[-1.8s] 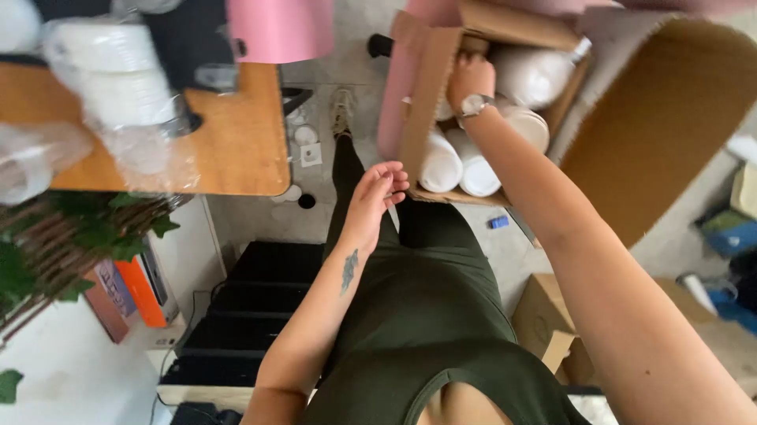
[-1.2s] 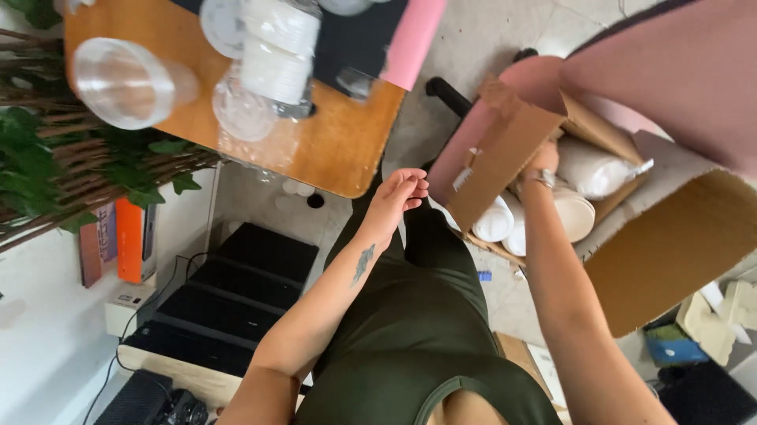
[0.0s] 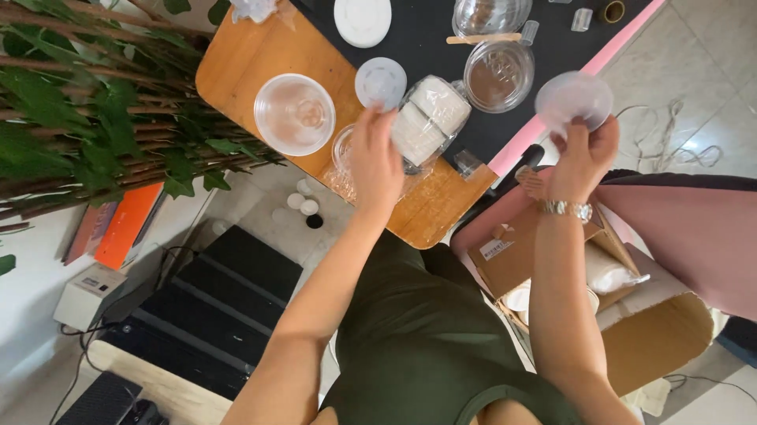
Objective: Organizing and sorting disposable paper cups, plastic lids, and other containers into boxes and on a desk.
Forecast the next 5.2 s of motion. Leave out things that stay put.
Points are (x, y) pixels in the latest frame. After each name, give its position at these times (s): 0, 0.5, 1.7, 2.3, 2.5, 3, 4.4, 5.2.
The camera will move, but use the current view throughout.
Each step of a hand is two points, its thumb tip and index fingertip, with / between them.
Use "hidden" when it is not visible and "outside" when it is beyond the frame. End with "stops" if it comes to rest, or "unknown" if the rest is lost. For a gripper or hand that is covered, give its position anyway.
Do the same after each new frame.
translucent plastic lid: (574, 104) (516, 154) hidden hidden hidden hidden hidden hidden
flat white lid: (362, 19) (362, 19) (368, 28) (367, 14) (459, 21) (438, 212) (454, 244) (454, 244)
clear plastic sleeve of white lids: (426, 123) (426, 123) (426, 123) (426, 123) (426, 123) (426, 123) (461, 322) (422, 350)
left hand: (386, 137)/(395, 112) (390, 81)/(386, 55) (374, 25)/outside (427, 22)/outside (446, 44)/outside (446, 211)/(433, 190) (433, 304)/(440, 284) (389, 358)/(401, 325)
right hand: (577, 126)/(580, 121) (522, 168)/(522, 146) (381, 8)/outside (376, 0)/(380, 5) (442, 40)/(472, 21) (461, 201)/(461, 187) (500, 279)/(484, 244) (436, 256)/(462, 238)

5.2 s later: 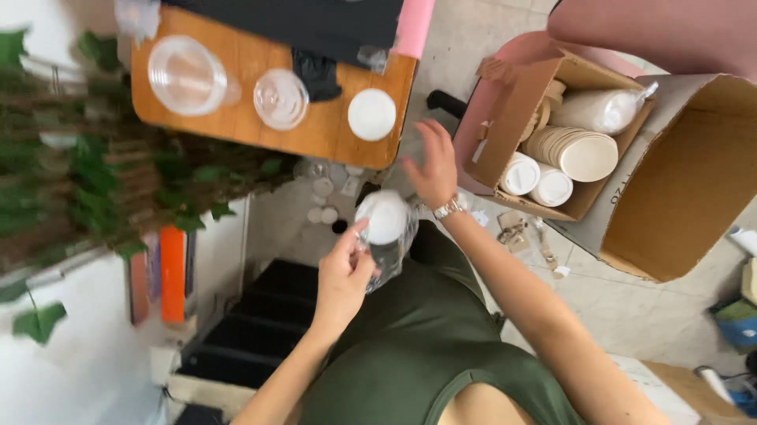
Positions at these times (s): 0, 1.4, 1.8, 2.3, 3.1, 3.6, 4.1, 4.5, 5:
flat white lid: (371, 114) (406, 253) hidden hidden hidden hidden hidden hidden hidden
clear plastic sleeve of white lids: (384, 230) (375, 236) (387, 241) (367, 247) (333, 219) outside hidden hidden hidden
left hand: (365, 258)/(366, 223) (378, 258)/(382, 242) (436, 277)/(445, 263) (413, 271)/(422, 259) (378, 250)/(389, 241) (339, 244)/(343, 231) (362, 270)/(363, 267) (358, 242)/(360, 239) (334, 244)/(338, 242)
right hand: (395, 159)/(410, 128) (424, 257)/(414, 238) (417, 248)/(404, 228) (396, 245)/(380, 235) (397, 248)/(436, 178) outside (344, 195)/(341, 194) (339, 207)/(342, 197) (334, 211)/(328, 208)

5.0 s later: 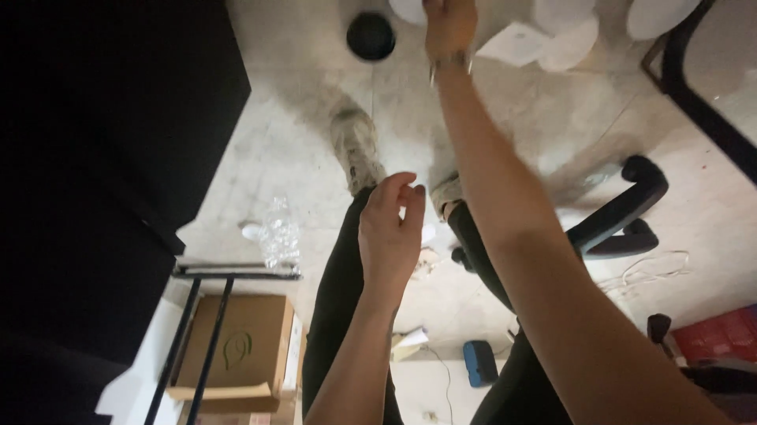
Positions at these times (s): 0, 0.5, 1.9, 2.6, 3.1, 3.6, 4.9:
stack of white cup lids: (408, 7) (408, 7) (379, 197) (338, 92) outside outside outside
left hand: (421, 190)/(418, 178) (444, 201)/(440, 189) (350, 202)/(341, 175) outside outside outside outside
right hand: (429, 9)/outside (420, 62)/(435, 39) outside outside outside outside outside

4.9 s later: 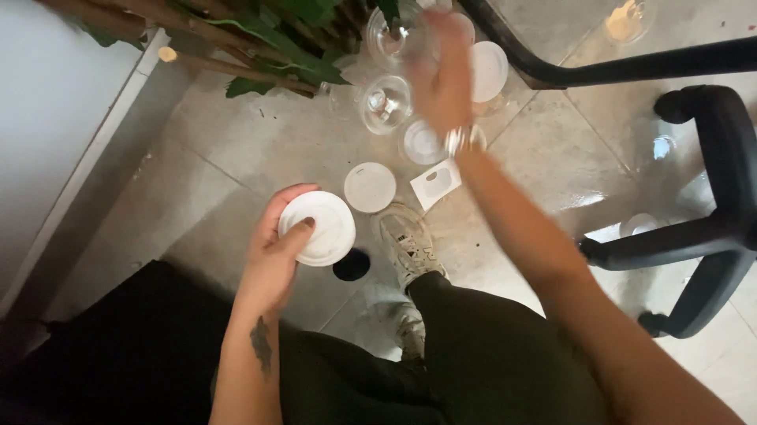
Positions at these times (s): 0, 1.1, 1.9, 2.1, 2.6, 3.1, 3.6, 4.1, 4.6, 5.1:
stack of white cup lids: (317, 228) (265, 213) (314, 231) (335, 248) (322, 264) hidden hidden hidden hidden hidden
white rimmed lid: hidden hidden (411, 108) (347, 211) (296, 227) hidden hidden hidden hidden hidden
left hand: (309, 226)/(317, 194) (255, 219)/(245, 179) (288, 225)/(303, 200) (314, 206)/(328, 187) (270, 209)/(313, 171) unknown

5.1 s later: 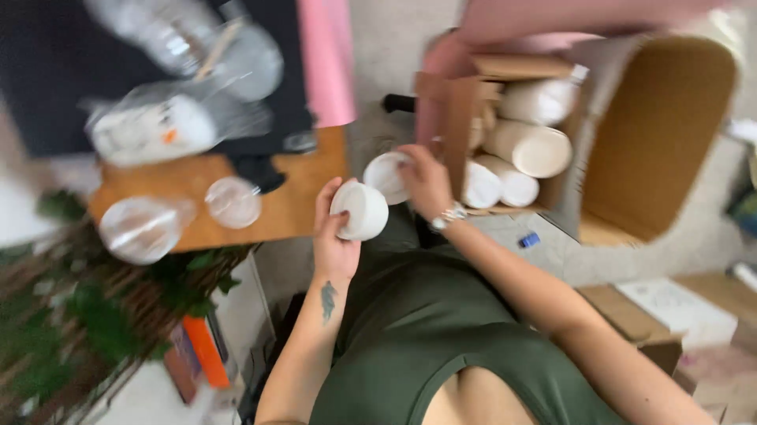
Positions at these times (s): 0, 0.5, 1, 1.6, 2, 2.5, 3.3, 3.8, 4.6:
stack of white cup lids: (360, 211) (343, 198) (490, 197) (526, 152) (553, 144) (465, 144) (469, 149) hidden hidden
white rimmed lid: (388, 177) (304, 193) (304, 193) (304, 193) (304, 193) hidden hidden hidden hidden
left hand: (350, 216)/(341, 183) (332, 188)/(344, 174) (476, 202)/(467, 168) (488, 167)/(492, 155) (473, 138)/(466, 137) (478, 114)/(470, 120) (466, 147)/(469, 133) (513, 148)/(509, 135) (557, 376)/(547, 368)
right hand: (404, 167)/(401, 151) (373, 193)/(366, 149) (501, 194)/(509, 166) (541, 161)/(535, 156) (565, 146)/(550, 150) (470, 144)/(475, 148) (525, 150)/(518, 142) (522, 166)/(533, 156) (556, 385)/(563, 378)

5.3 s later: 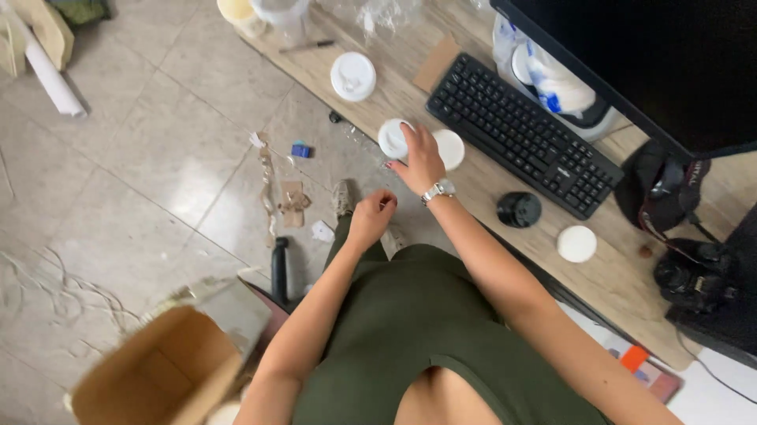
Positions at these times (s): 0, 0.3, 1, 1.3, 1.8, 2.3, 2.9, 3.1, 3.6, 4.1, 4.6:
white sip lid: (395, 138) (391, 142) (369, 141) (408, 122) stops
frosted plastic lid: hidden outside outside outside (409, 6) (397, 123) (433, 117) (428, 107) (425, 87) stops
cream round lid: hidden hidden hidden hidden hidden (387, 108) (372, 102) (397, 90) (424, 57) stops
white plastic bag with blue print: (554, 80) (554, 80) (554, 80) (554, 80) (554, 80) (554, 80) (554, 80) (554, 80) (550, 88) (595, 80) (477, 199)
small white lid: hidden hidden hidden hidden hidden hidden hidden hidden hidden (586, 40) (531, 58)
left hand: (391, 204)/(395, 203) (349, 169)/(353, 170) (359, 125)/(358, 116) (398, 121)/(394, 84) (347, 73)/(357, 66) (391, 83)/(410, 87) (370, 86)/(379, 80) (386, 85)/(382, 71) (495, 72)/(479, 36) (542, 109)/(550, 114) (440, 193)/(442, 193)
right hand: (392, 164)/(403, 125) (382, 153)/(386, 117) (365, 49)/(367, 24) outside outside (363, 126)/(400, 86) (431, 112)/(443, 94) (438, 106)/(456, 97) (566, 124)/(587, 126) (572, 101)/(578, 94) (506, 75)/(526, 69)

